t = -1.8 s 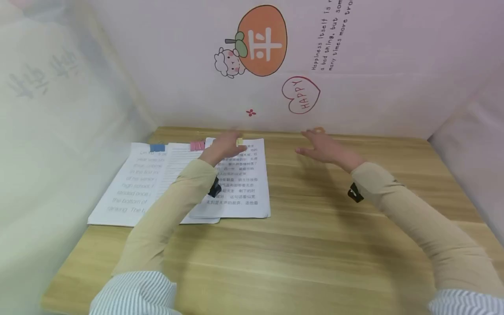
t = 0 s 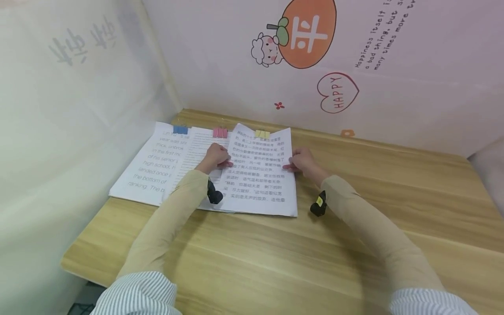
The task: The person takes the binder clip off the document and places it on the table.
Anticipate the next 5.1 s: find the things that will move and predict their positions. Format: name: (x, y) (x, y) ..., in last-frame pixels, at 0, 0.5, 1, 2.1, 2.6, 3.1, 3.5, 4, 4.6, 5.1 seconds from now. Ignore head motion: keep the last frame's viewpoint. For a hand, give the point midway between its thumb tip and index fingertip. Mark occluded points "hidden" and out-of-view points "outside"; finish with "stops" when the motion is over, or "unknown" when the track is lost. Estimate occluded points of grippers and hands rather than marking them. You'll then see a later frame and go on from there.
document with Chinese text: (259, 170) (271, 176) (282, 187) (299, 202) (308, 210) (311, 215) (313, 217) (314, 218) stops
yellow binder clip: (262, 135) (274, 140) (283, 146) (298, 154) (306, 159) (310, 161) (312, 162) (312, 163) (311, 165) (309, 158)
left hand: (232, 155) (244, 158) (253, 161) (270, 160) (287, 155) (301, 154) (311, 156) (318, 155) (320, 154) (316, 147)
right hand: (294, 159) (307, 165) (319, 176) (337, 189) (348, 197) (352, 202) stops

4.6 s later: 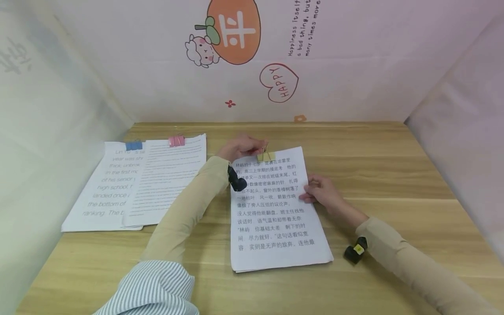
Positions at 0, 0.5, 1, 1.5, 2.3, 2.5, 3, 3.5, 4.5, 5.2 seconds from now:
document with Chinese text: (276, 207) (277, 209) (278, 211) (277, 212) (278, 213) (278, 213) (280, 211) (312, 202) (370, 188) (370, 188)
yellow binder clip: (266, 157) (262, 150) (257, 146) (249, 147) stops
left hand: (272, 144) (268, 139) (260, 136) (253, 135) (252, 134) (252, 134) stops
right hand: (309, 187) (310, 186) (311, 189) (312, 189) (313, 189) (313, 189) (317, 187) (348, 181) (407, 174) (405, 179)

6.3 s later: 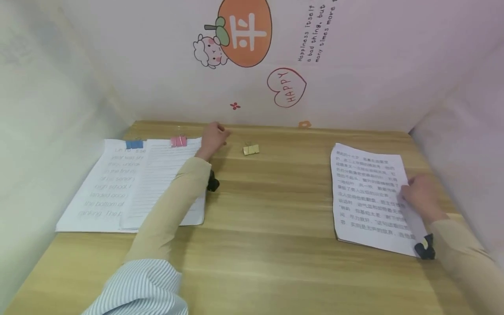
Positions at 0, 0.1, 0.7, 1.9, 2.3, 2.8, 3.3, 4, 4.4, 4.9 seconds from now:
document with small print: (165, 179) (165, 179) (165, 179) (177, 181) (179, 186) (184, 191) (189, 195) (201, 200) (209, 203) (224, 207)
pink binder clip: (179, 142) (179, 142) (179, 142) (184, 142) (186, 145) (191, 147) (198, 149) (211, 151) (219, 153) (233, 155)
left hand: (229, 132) (210, 132) (151, 158) (153, 160) (156, 163) (160, 167) (168, 169) (181, 171) (189, 173) (204, 175)

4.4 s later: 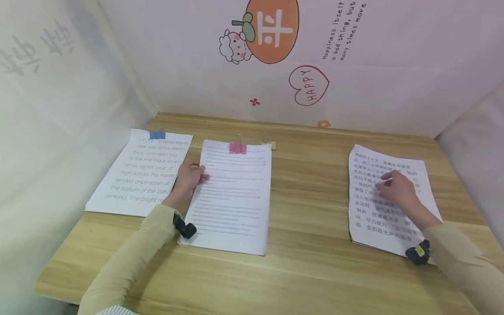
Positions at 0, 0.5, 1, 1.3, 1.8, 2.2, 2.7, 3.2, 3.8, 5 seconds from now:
document with small print: (231, 194) (245, 199) (257, 202) (264, 204) (273, 206) (278, 206) (278, 206) (278, 208) stops
pink binder clip: (238, 148) (251, 150) (262, 152) (270, 153) (277, 155) (280, 155) (281, 155) (280, 157) stops
left hand: (208, 166) (221, 169) (232, 171) (240, 173) (247, 175) (251, 175) (250, 172) (262, 155) (272, 153) (286, 145)
right hand: (386, 182) (348, 180) (328, 180) (319, 178) (314, 179) stops

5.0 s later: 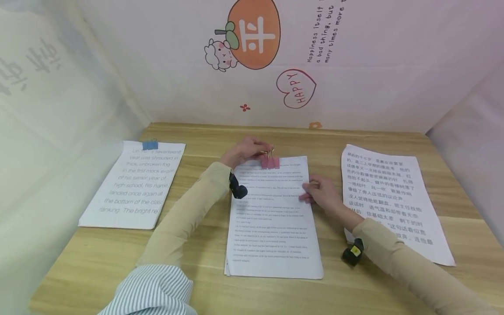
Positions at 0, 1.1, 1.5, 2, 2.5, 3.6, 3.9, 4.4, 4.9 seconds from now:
document with small print: (272, 214) (274, 215) (274, 215) (274, 216) (274, 216) (275, 217) (274, 216) (293, 206) (297, 206)
pink binder clip: (270, 163) (269, 157) (268, 152) (259, 147) (242, 150) stops
left hand: (277, 149) (274, 141) (273, 137) (261, 131) (246, 134) (244, 138) stops
right hand: (308, 184) (310, 187) (309, 186) (310, 187) (310, 187) (309, 187) (310, 187) (329, 176) (332, 179)

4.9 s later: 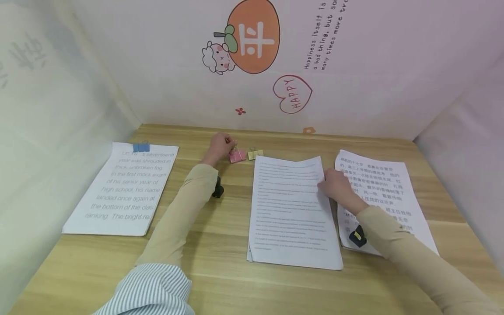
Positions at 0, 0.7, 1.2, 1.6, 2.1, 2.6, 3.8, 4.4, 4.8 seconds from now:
document with large English text: (124, 186) (124, 186) (124, 186) (124, 183) (134, 180) (142, 184) (191, 199) (198, 203) (197, 204)
blue binder clip: (141, 148) (141, 148) (141, 148) (141, 148) (140, 140) (146, 138) (197, 148) (205, 151) (203, 150)
left hand: (241, 145) (228, 136) (119, 162) (108, 173) (105, 172) (116, 176) (162, 183) (169, 186) (169, 186)
right hand: (326, 183) (326, 185) (326, 183) (324, 183) (322, 185) (322, 182) (274, 187) (248, 185) (243, 182)

